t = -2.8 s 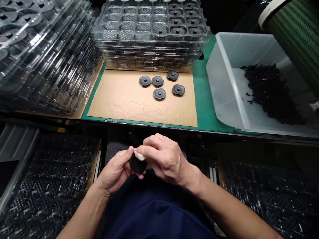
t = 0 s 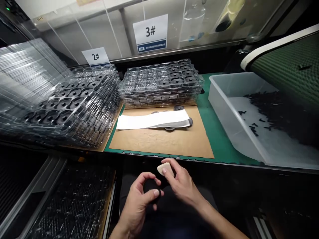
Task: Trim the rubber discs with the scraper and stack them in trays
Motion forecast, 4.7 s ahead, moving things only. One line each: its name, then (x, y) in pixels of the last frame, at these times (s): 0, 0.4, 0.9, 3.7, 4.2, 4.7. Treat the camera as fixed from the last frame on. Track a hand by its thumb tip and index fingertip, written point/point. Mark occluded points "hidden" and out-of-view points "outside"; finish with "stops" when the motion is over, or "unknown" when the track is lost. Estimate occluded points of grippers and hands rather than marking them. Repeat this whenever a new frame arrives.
black rubber disc: (152, 190) (152, 181) (150, 181) hidden hidden hidden
cream scraper block: (165, 169) (168, 169) (168, 187) hidden hidden hidden
white label strip: (169, 124) hidden hidden hidden hidden (123, 125)
left hand: (160, 188)/(154, 176) (155, 180)/(150, 164) (150, 168)/(150, 165) (80, 58)/(76, 57) (138, 121)/(141, 107) (149, 127)/(148, 121)
right hand: (164, 168)/(162, 165) (166, 169)/(163, 167) (164, 177)/(161, 180) unknown

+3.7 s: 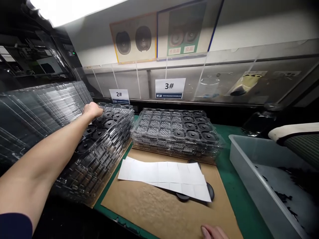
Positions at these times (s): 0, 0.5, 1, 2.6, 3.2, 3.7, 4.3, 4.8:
cream scraper block: hidden hidden hidden hidden hidden hidden outside (153, 179)
blue label strip with white backing: (163, 175) (163, 175) (161, 173) hidden (152, 222) (151, 225) (144, 231) (133, 186)
white label strip: hidden hidden (126, 175) hidden (136, 175) stops
left hand: (107, 101)/(104, 99) (146, 178)/(151, 156) (157, 182)/(155, 172) unknown

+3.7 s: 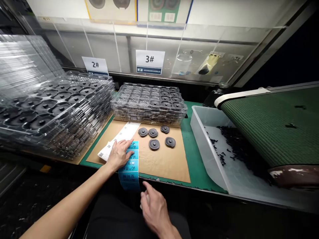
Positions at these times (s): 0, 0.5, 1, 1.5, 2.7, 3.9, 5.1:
cream scraper block: hidden (134, 187) (132, 137) hidden hidden (147, 190) hidden
blue label strip with white backing: (130, 165) (125, 163) (115, 142) (110, 150) (115, 150) (123, 148) (123, 156)
white label strip: (121, 138) (121, 138) (121, 138) (112, 171) (117, 167) (122, 167) (132, 173)
left hand: (132, 151)/(133, 140) (117, 152)/(117, 140) (103, 152)/(103, 155) (94, 152)/(96, 146) (94, 159)/(96, 154) (119, 148)/(117, 142) (109, 176)/(114, 180)
right hand: (146, 190)/(143, 185) (128, 169)/(138, 182) (129, 129)/(133, 137) (128, 139)/(132, 144) (137, 129)/(139, 124) (145, 176)/(142, 177) (130, 148)/(131, 142)

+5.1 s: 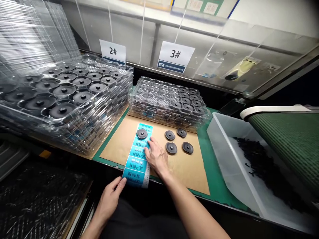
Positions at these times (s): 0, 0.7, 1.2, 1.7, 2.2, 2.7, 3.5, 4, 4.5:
blue label strip with white backing: (138, 155) (138, 166) (136, 155) (133, 153) (133, 154) (132, 154) (131, 143) (125, 142) (128, 144)
black rubber disc: (142, 133) (142, 133) (142, 133) (142, 133) (142, 133) (142, 133) (142, 133) (134, 120) (141, 122)
left hand: (125, 177)/(128, 181) (134, 175)/(132, 172) (131, 158)/(127, 151) (126, 158)/(125, 153) (125, 158)/(126, 153) (124, 158)/(125, 152) (123, 145)/(122, 141) (119, 164)/(121, 156) (123, 166)/(127, 161)
right hand: (146, 148)/(147, 141) (145, 146)/(146, 139) (147, 133)/(147, 130) (130, 116)/(131, 116) (124, 119)/(125, 117) (121, 123)/(123, 119) (129, 116)/(130, 115) (138, 122)/(133, 118) (137, 129)/(140, 123)

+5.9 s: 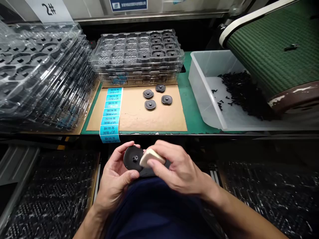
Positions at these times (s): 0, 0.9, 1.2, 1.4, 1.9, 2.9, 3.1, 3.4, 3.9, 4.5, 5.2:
cream scraper block: (151, 157) (140, 162) (140, 149) (137, 150) (141, 146) (137, 147) (137, 152) (132, 157) (129, 158) (136, 145) (134, 144)
black rubber disc: (134, 158) (125, 157) (124, 153) (129, 158) (128, 153) (125, 153) (120, 149) (125, 163) (127, 166) (120, 145) (122, 151)
left hand: (138, 169)/(131, 143) (117, 150)/(125, 142) (115, 150)/(122, 140) (122, 151)/(132, 145) (123, 150)/(127, 140) (122, 147)/(130, 142) (120, 148)/(124, 138) (124, 150)/(133, 159) (127, 149)/(136, 162) (119, 149)/(117, 137) (120, 148)/(126, 143)
right hand: (150, 159)/(147, 163) (140, 161)/(146, 170) (138, 154)/(138, 157) (138, 155)/(134, 155) (140, 151)/(139, 152) (136, 151)/(135, 154) (136, 153)/(137, 159) (136, 156)/(129, 156) (132, 157)/(127, 157) (134, 148)/(134, 153) (133, 150)/(133, 151)

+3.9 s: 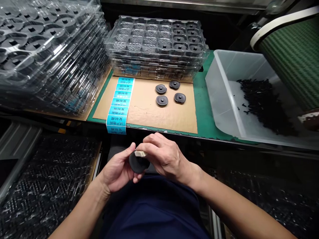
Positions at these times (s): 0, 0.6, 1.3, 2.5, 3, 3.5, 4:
cream scraper block: (141, 153) (148, 141) (146, 140) (138, 158) (150, 162) (151, 165) (164, 152)
black rubber disc: (139, 162) (135, 140) (137, 146) (138, 167) (140, 148) (139, 149) (153, 142)
left hand: (136, 143)/(145, 158) (131, 143)/(128, 129) (131, 141)/(136, 137) (135, 151)/(141, 158) (140, 140)/(140, 134) (148, 143)/(139, 138) (150, 150)/(146, 137)
right hand: (144, 153)/(137, 152) (147, 143)/(146, 148) (146, 146)/(144, 147) (140, 159)/(135, 155) (148, 151)/(152, 162) (149, 153)/(145, 162) (159, 136)/(158, 148)

